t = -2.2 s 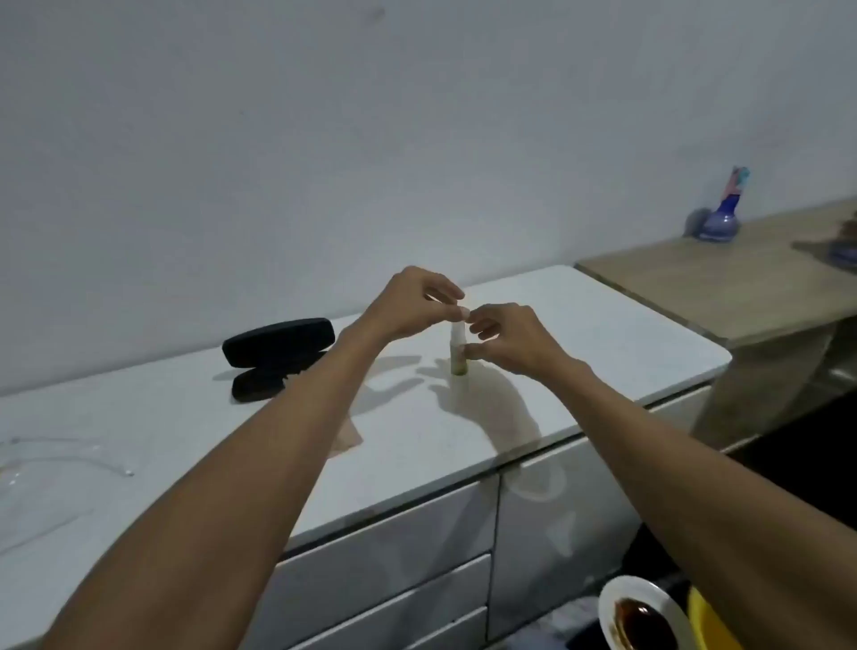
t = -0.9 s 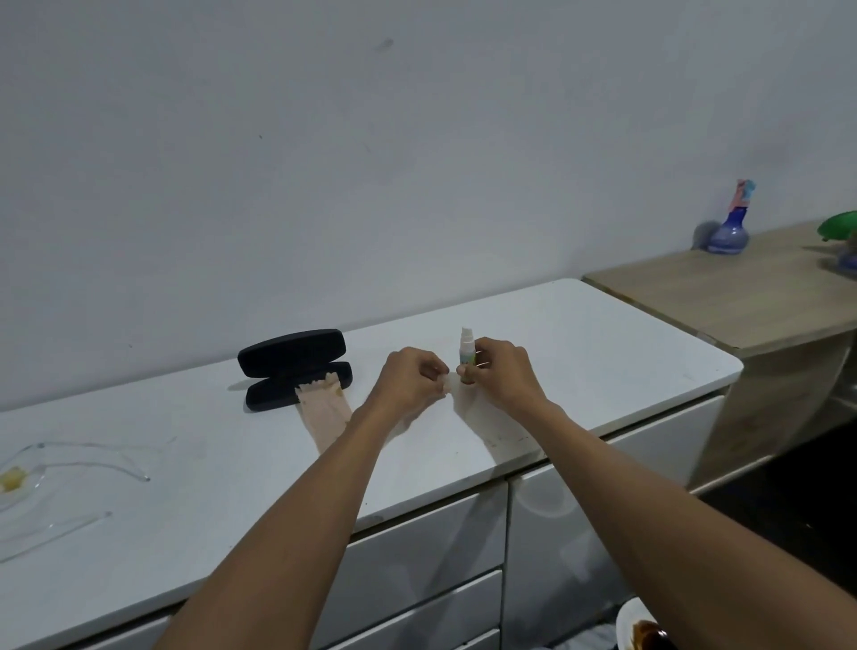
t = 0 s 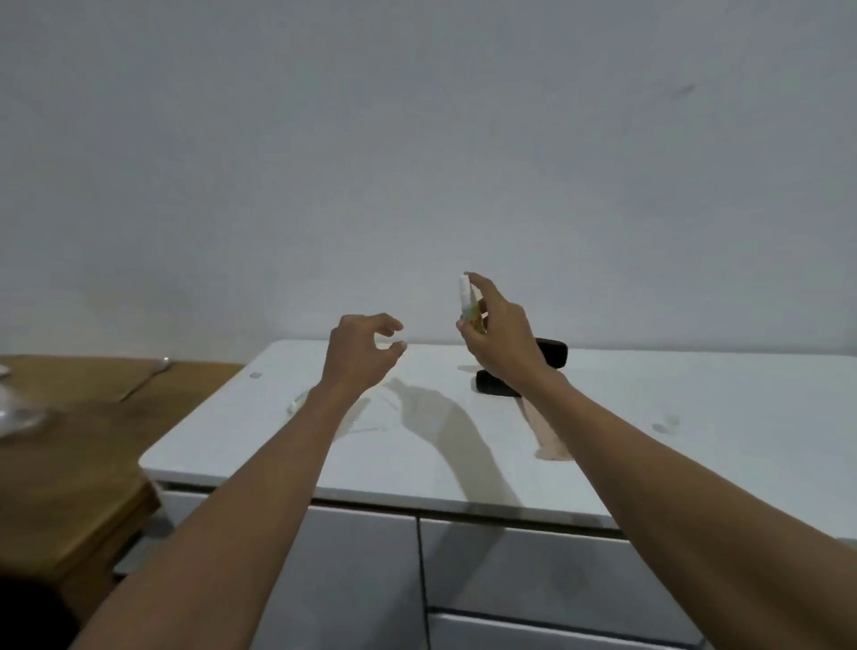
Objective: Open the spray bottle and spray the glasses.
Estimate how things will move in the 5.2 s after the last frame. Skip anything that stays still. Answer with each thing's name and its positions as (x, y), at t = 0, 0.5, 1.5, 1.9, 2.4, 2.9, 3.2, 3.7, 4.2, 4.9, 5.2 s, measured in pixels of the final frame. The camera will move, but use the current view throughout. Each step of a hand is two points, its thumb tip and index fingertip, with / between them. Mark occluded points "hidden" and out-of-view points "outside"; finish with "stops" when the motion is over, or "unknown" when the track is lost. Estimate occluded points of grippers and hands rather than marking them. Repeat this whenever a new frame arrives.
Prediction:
small spray bottle with green label: (470, 303) (383, 331) (445, 355) (419, 343) (404, 338) (393, 337) (366, 344) (373, 339) (420, 350) (401, 351) (380, 349)
clear-framed glasses: (303, 401) (329, 394) (352, 351) (375, 333) (376, 337) (376, 338) (376, 333) (376, 334) (368, 319) (378, 316) (382, 316)
left hand: (403, 346)/(400, 331) (299, 428)/(308, 411) (312, 360)/(310, 356) (328, 338)/(325, 333) (326, 341)/(322, 337) (323, 343)/(319, 338) (326, 339)/(322, 334) (324, 340)/(319, 335) (314, 328)/(307, 322) (319, 323)/(313, 317) (323, 323)/(317, 317)
right hand: (465, 318)/(466, 277) (379, 348)/(367, 298) (444, 358)/(431, 335) (415, 347)/(404, 316) (403, 335)/(393, 311) (390, 340)/(382, 311) (363, 347)/(352, 315) (372, 341)/(366, 318) (421, 326)/(412, 314) (399, 335)/(387, 320) (379, 335)/(370, 323)

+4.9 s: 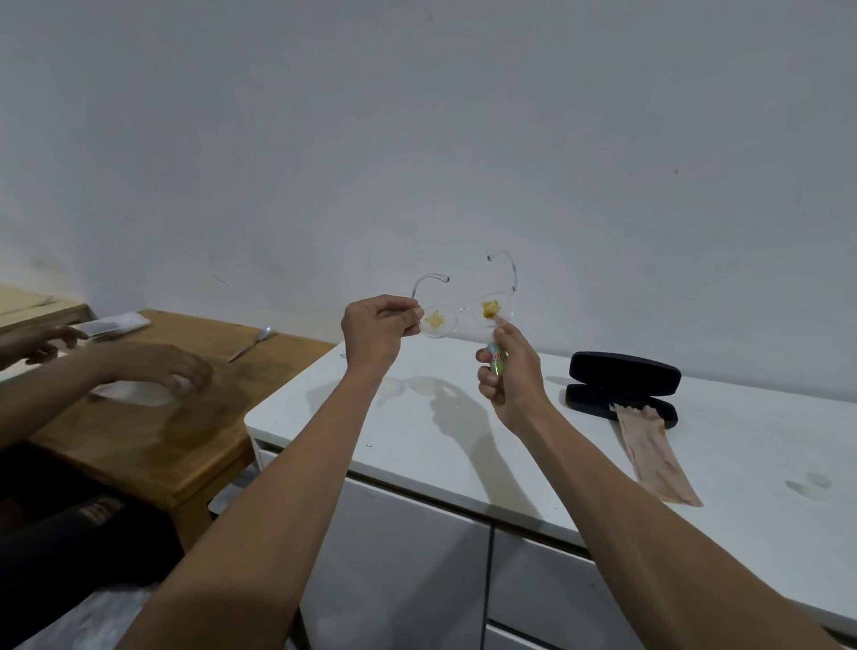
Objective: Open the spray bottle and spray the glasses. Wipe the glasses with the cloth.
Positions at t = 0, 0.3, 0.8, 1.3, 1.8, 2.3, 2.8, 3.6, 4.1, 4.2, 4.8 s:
small spray bottle with green label: (497, 354) (476, 349) (567, 349) (813, 401) outside outside stops
clear-framed glasses: (463, 314) (466, 314) (478, 323) (573, 351) (606, 362) (599, 361) (573, 358) (558, 365) (567, 357) (566, 354) (566, 361)
peach cleaning cloth: (655, 454) (655, 454) (655, 454) (655, 454) (655, 454) (655, 454) (648, 451) (597, 390) (592, 357) stops
left hand: (417, 315)/(412, 308) (421, 315)/(416, 308) (434, 323)/(429, 317) (527, 349)/(522, 342) (556, 357)/(556, 350) (550, 354)/(549, 347) (526, 350)/(522, 343) (509, 362)/(508, 357) (517, 351)/(515, 347) (516, 348)/(515, 343) (518, 354)/(514, 351)
right hand: (495, 337)/(485, 320) (475, 334)/(467, 321) (567, 345)/(573, 315) (809, 390)/(834, 377) outside (785, 412)/(794, 383) (658, 480)/(637, 462) (615, 370)/(605, 372) (595, 340)/(594, 342) (595, 339)/(592, 341) (605, 341)/(602, 344)

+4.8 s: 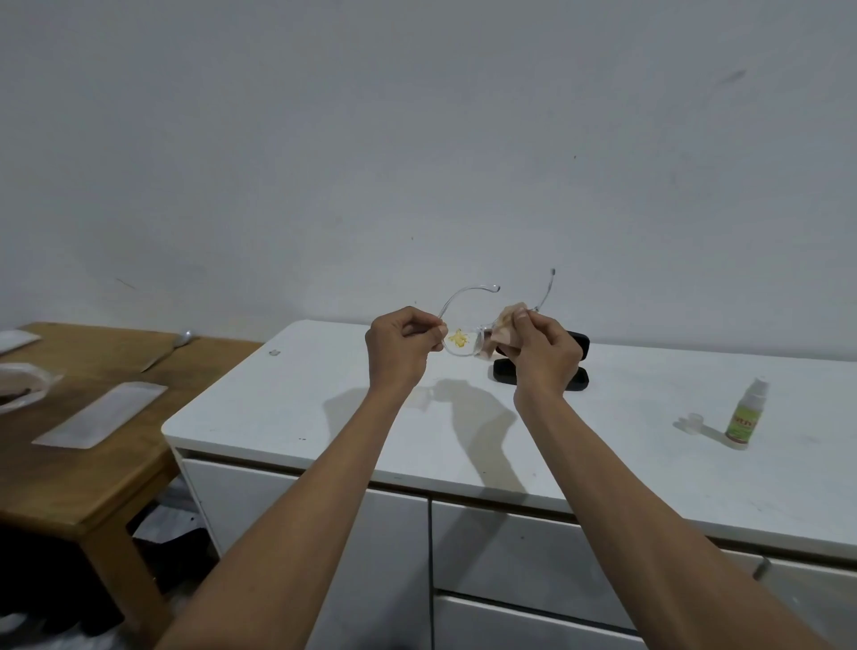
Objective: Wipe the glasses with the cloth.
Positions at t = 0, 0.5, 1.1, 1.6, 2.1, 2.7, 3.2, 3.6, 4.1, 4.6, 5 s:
clear-framed glasses: (485, 335) (477, 346) (490, 331) (473, 355) (488, 341) (456, 363) (468, 336) (457, 345) (483, 327) (468, 336) (456, 345)
peach cleaning cloth: (503, 328) (493, 354) (505, 323) (492, 369) (506, 336) (475, 381) (484, 335) (477, 361) (500, 321) (486, 351) (484, 368)
left hand: (441, 332)/(436, 330) (433, 342)/(427, 339) (446, 333)/(442, 332) (427, 351)/(423, 349) (441, 339)/(436, 340) (412, 357)/(405, 358) (422, 332)/(416, 335) (409, 339)/(403, 338) (435, 326)/(425, 332) (420, 329)/(415, 333) (408, 339)/(408, 340)
right hand: (518, 314)/(516, 317) (498, 341)/(504, 337) (508, 319)/(517, 312) (498, 359)/(497, 353) (512, 326)/(518, 322) (480, 368)/(480, 366) (494, 331)/(500, 323) (486, 352)/(487, 348) (512, 316)/(519, 308) (497, 342)/(496, 337) (492, 347)/(492, 344)

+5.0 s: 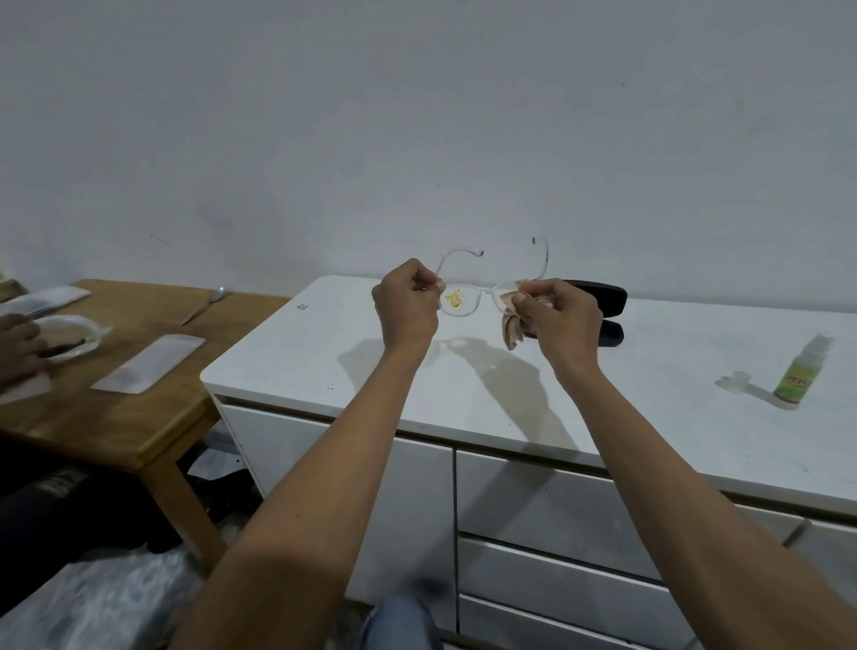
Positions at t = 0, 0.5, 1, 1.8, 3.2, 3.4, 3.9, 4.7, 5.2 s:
clear-framed glasses: (483, 296) (481, 304) (475, 295) (486, 291) (514, 273) (505, 281) (518, 285) (503, 284) (503, 275)
peach cleaning cloth: (512, 320) (516, 333) (482, 330) (447, 324) (479, 293) (474, 301) (485, 305) (479, 313) (479, 296)
left hand: (433, 290)/(433, 292) (431, 295)/(433, 295) (424, 297)/(427, 297) (432, 298)/(430, 299) (462, 292)/(461, 295) (455, 294)/(455, 297) (467, 297)/(462, 301) (461, 297)/(456, 301) (461, 290)/(460, 294)
right hand: (521, 299)/(521, 295) (519, 311)/(518, 305) (492, 315)/(484, 316) (451, 312)/(447, 314) (481, 291)/(485, 280) (471, 298)/(472, 293) (496, 302)/(496, 293) (490, 306)/(487, 300) (478, 293)/(479, 286)

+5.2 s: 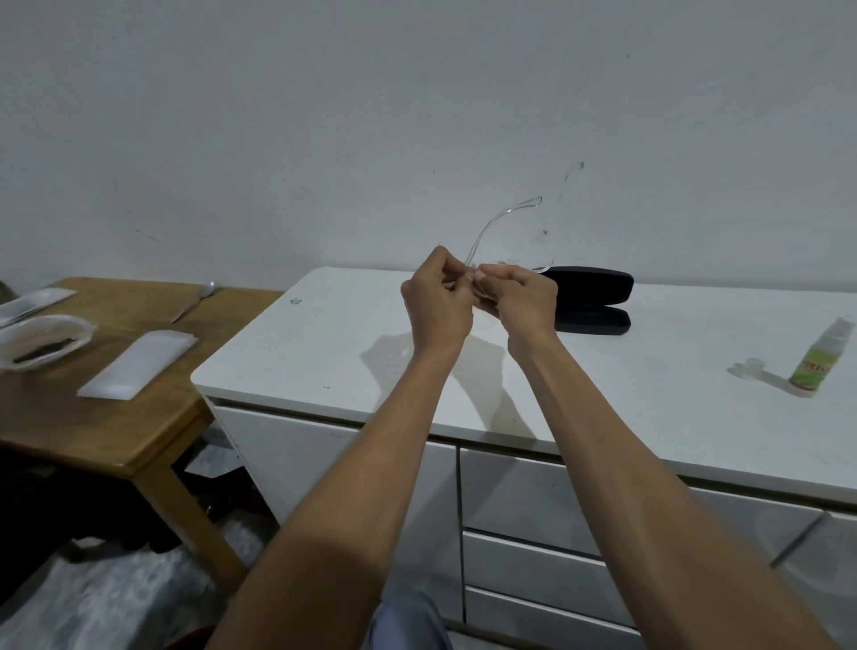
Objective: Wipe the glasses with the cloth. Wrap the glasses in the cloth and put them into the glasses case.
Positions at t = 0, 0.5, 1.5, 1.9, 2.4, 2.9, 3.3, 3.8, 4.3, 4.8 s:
clear-framed glasses: (505, 264) (497, 268) (374, 318) (365, 315) (372, 316) stops
peach cleaning cloth: (479, 287) (473, 303) (495, 288) (497, 273) (515, 244) (582, 269) (598, 265) (601, 296) (606, 299) (611, 277)
left hand: (460, 281)/(459, 285) (445, 277)/(441, 281) (322, 331)/(337, 322) (319, 335)/(334, 326) (331, 322)/(342, 279) (559, 242)/(552, 242) (548, 233)/(550, 232) (565, 285)/(560, 278) (558, 262)/(554, 259) (550, 246)/(549, 238)
right hand: (478, 283)/(480, 276) (476, 288)/(477, 281) (505, 271)/(504, 275) (501, 261)/(501, 267) (517, 236)/(512, 242) (583, 213)/(572, 222) (624, 230)/(632, 247) (623, 255)/(629, 260) (638, 245)/(638, 246) (649, 238)/(650, 238)

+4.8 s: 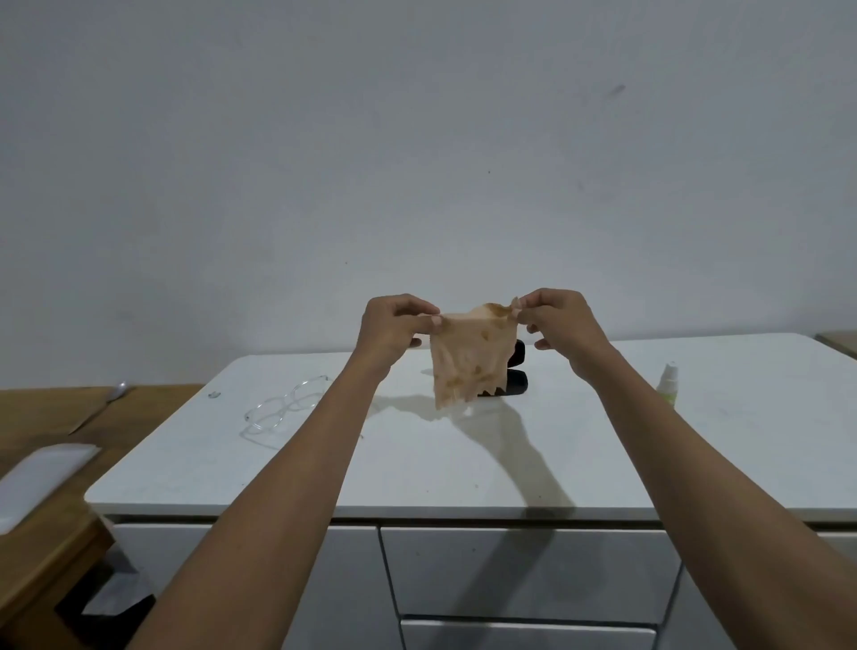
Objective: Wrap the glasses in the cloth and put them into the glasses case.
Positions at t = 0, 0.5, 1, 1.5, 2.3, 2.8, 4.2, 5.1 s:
clear-framed glasses: (288, 403) (288, 403) (288, 403) (288, 403) (287, 403) (389, 376) (485, 427) (482, 434)
peach cleaning cloth: (473, 355) (492, 451) (491, 445) (488, 440) stops
left hand: (438, 326)/(437, 319) (459, 405)/(444, 430) (471, 425)/(463, 420) (403, 389)/(399, 382) (261, 439)/(262, 434) (348, 354)/(351, 349) (436, 404)/(441, 404) (437, 396)/(445, 392)
right hand: (515, 314)/(515, 314) (512, 407)/(527, 433) (515, 411)/(507, 408) (459, 389)/(445, 381) (371, 398)/(348, 400) (445, 322)/(429, 318) (529, 394)/(522, 392) (537, 391)/(514, 391)

